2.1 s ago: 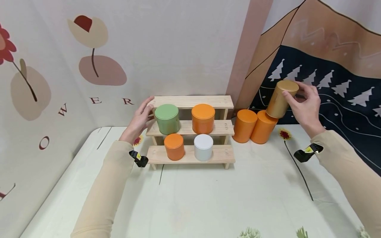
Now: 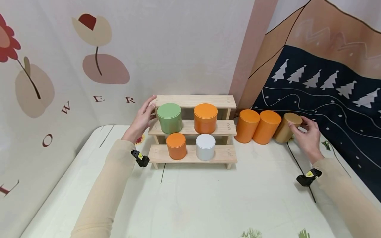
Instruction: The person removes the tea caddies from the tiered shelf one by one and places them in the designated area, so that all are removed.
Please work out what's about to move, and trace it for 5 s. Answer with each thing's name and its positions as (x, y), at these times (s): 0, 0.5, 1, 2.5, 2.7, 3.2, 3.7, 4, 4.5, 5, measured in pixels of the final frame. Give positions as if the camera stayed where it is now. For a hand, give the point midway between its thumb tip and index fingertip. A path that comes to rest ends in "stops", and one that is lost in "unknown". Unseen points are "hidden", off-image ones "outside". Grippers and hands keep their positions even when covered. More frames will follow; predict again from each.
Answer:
wide orange tea caddy: (205, 118) (205, 118) (205, 118) (205, 118) (205, 118) (205, 118) (205, 118) (205, 118) (205, 118) (213, 117)
left hand: (149, 100) (148, 100) (143, 104) (148, 122) (148, 122) unknown
right hand: (291, 120) (288, 121) (291, 119) (260, 108) (251, 109) (225, 110) (207, 110) (202, 110) (200, 111) (208, 109)

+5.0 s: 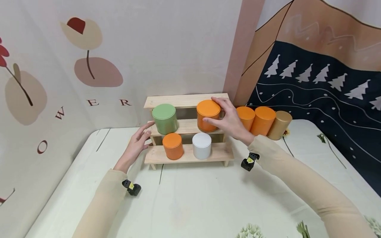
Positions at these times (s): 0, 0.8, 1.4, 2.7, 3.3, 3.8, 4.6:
wide orange tea caddy: (208, 116) (224, 115) (236, 119) (251, 127) (250, 132) (248, 137) (247, 141)
right hand: (202, 108) (220, 109) (233, 112) (249, 120) (247, 126) (245, 130) (244, 135)

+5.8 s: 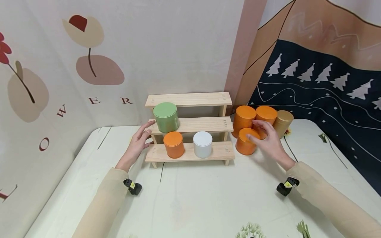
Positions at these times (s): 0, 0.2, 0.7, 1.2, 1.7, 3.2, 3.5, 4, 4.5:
right hand: (245, 128) (244, 127) (240, 124) (234, 120) (223, 114) (188, 109) (181, 109) (167, 108) (159, 108)

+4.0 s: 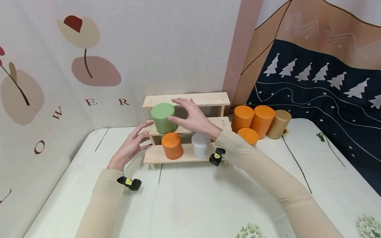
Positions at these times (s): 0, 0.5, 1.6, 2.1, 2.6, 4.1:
green tea caddy: (164, 118) (164, 119) (177, 116) (184, 111) (196, 110) (235, 109)
right hand: (165, 109) (157, 109) (170, 109) (178, 105) (192, 104) (233, 101)

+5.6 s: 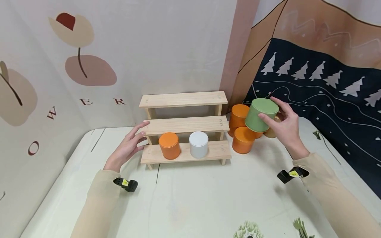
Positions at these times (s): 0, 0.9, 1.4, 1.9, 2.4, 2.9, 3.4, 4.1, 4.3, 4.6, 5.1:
green tea caddy: (261, 115) (269, 125) (272, 130) (268, 135) (265, 138) stops
left hand: (142, 126) (142, 126) (142, 126) (142, 125) (142, 126) (139, 126) (131, 128) (134, 139) (135, 141) (137, 145) (140, 148)
right hand: (261, 106) (269, 116) (272, 123) (268, 130) (263, 133) (263, 133) (263, 126) (253, 125) (248, 126) (240, 129) (227, 130)

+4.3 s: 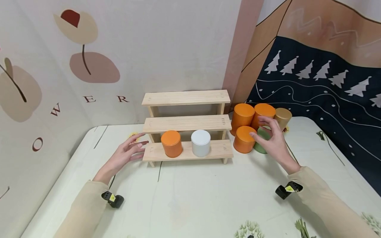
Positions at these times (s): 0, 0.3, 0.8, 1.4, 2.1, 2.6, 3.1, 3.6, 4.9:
small white tea caddy: (201, 143) (201, 143) (201, 143) (201, 143) (201, 143) (201, 143) (200, 143) (199, 143) (218, 142)
left hand: (138, 139) (140, 142) (142, 146) (144, 152) stops
right hand: (251, 126) (242, 128) (229, 129) (219, 137) (212, 139) (205, 140) (198, 141) (196, 141) (215, 138)

